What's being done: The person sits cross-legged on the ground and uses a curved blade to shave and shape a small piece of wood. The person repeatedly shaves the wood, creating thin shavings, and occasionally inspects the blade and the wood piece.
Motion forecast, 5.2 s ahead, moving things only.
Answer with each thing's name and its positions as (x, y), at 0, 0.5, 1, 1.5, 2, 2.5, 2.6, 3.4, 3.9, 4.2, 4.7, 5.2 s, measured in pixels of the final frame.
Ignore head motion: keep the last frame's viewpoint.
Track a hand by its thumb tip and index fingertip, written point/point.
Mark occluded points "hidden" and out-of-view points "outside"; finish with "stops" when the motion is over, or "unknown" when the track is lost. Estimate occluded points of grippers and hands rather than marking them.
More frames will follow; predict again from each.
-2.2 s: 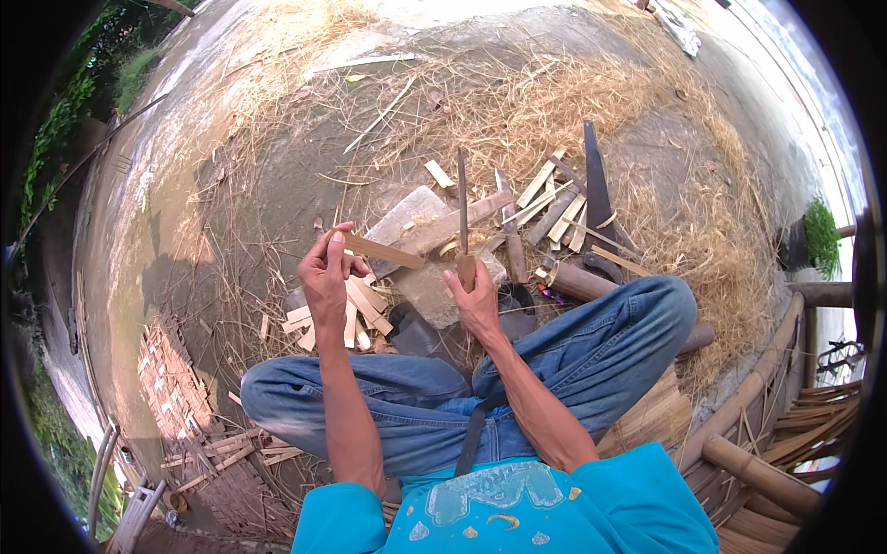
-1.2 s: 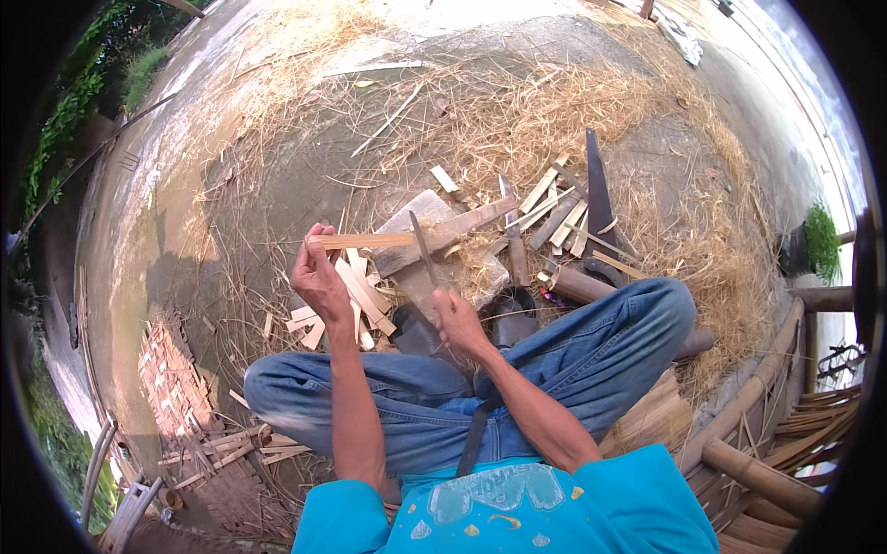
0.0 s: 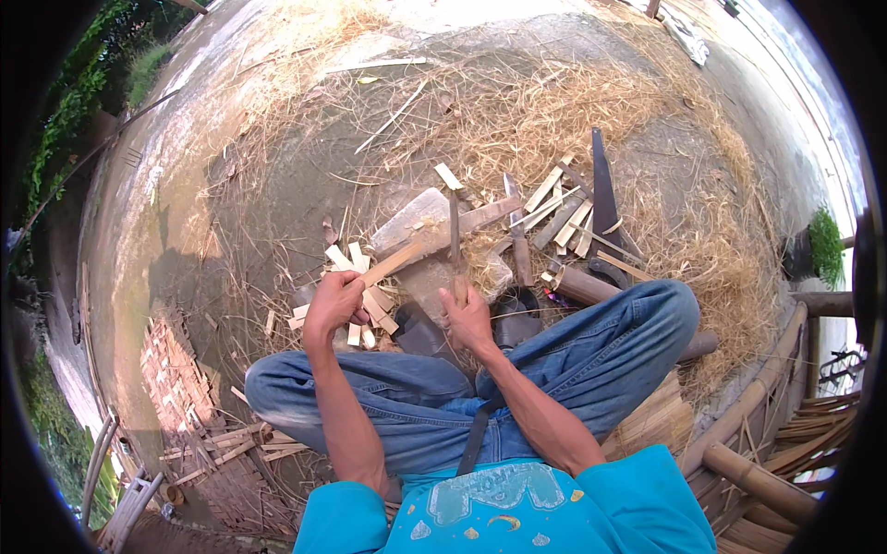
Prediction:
long knife with wooden handle: (456, 249) (437, 260) (402, 250) (376, 266) (426, 257) (428, 258) (428, 254) (446, 247) (436, 230) (425, 234) stops
flat bamboo strip with dark outer skin: (388, 265) (372, 254) (379, 249) (376, 247) (379, 248) (383, 243) (380, 244) (394, 231) (410, 227) (416, 231) stops
left hand: (358, 283)/(368, 284) (331, 253)/(328, 248) (341, 247)/(345, 248) (334, 246)/(341, 249) (339, 243)/(346, 244) (345, 235)/(351, 233) (347, 235)/(351, 229) (378, 223)/(378, 213) (417, 234)/(406, 212) (423, 241)/(412, 218) stops
right hand: (439, 290)/(447, 298) (440, 292)/(448, 305) (407, 287)/(414, 304) (388, 298)/(403, 305) (425, 277)/(434, 294) (431, 288)/(441, 299) (437, 284)/(438, 301) (449, 272)/(446, 290) (443, 255)/(434, 234) (438, 247)/(421, 236) (438, 246)/(423, 238) (434, 246)/(419, 231)

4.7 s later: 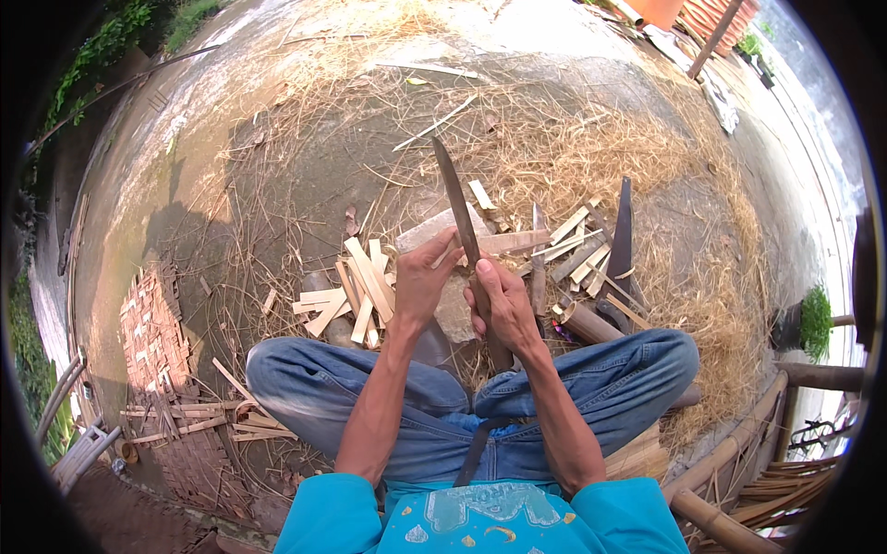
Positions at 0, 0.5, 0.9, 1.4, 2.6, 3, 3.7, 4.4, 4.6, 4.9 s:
long knife with wooden handle: (470, 247) (467, 244) (467, 238) (461, 231) (443, 267) (447, 265) (410, 273) (407, 274) (438, 275) (433, 276)
flat bamboo strip with dark outer skin: (455, 242) (454, 241) (455, 239) (451, 236) (429, 251) (405, 247) stops
left hand: (460, 254)/(454, 230) (458, 253)/(452, 229) (455, 252)/(449, 227) (450, 248)/(445, 223) (413, 234)/(418, 254) (368, 232)/(373, 257) (367, 236)/(374, 257) (373, 236)/(381, 259) stops
right hand: (482, 261)/(462, 250) (478, 261)/(461, 242) (475, 261)/(463, 241) (469, 263)/(460, 239) (449, 286)/(454, 289) (446, 295)/(445, 310) (413, 300)/(421, 309) (419, 305)/(432, 311) (433, 301)/(444, 306) (431, 305)/(441, 313)

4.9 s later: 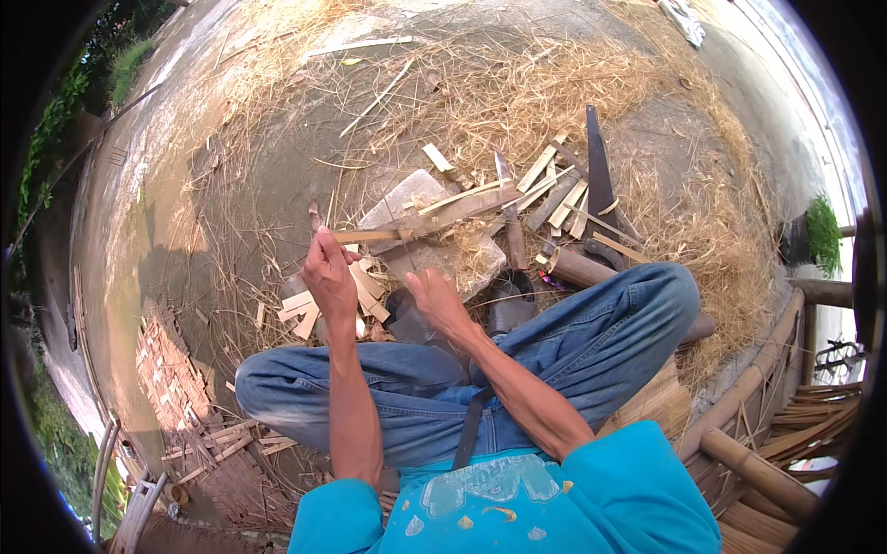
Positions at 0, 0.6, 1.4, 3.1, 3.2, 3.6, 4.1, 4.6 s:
long knife with wooden handle: (406, 249) (451, 206) (434, 220) (409, 233) (406, 234) (391, 239) (424, 235) (385, 230)
flat bamboo strip with dark outer skin: (366, 235) (369, 269) (392, 237) (370, 228) (368, 230) (365, 225) (368, 222) (374, 218)
thin tan bamboo slat: hidden (427, 213) (469, 183) stops
left hand: (324, 232)/(344, 252) (347, 229)/(371, 244) (392, 225)/(386, 219) (319, 234)/(339, 240) (316, 233)/(339, 238) (321, 223)/(340, 227) (323, 218)/(342, 222) (340, 217)/(344, 216)
right hand: (409, 280)/(423, 285) (431, 225)/(428, 234) (427, 261)/(437, 261) (399, 276)/(407, 281) (405, 272)/(413, 277) (405, 264)/(416, 269) (426, 259)/(438, 271) (406, 265)/(419, 281)

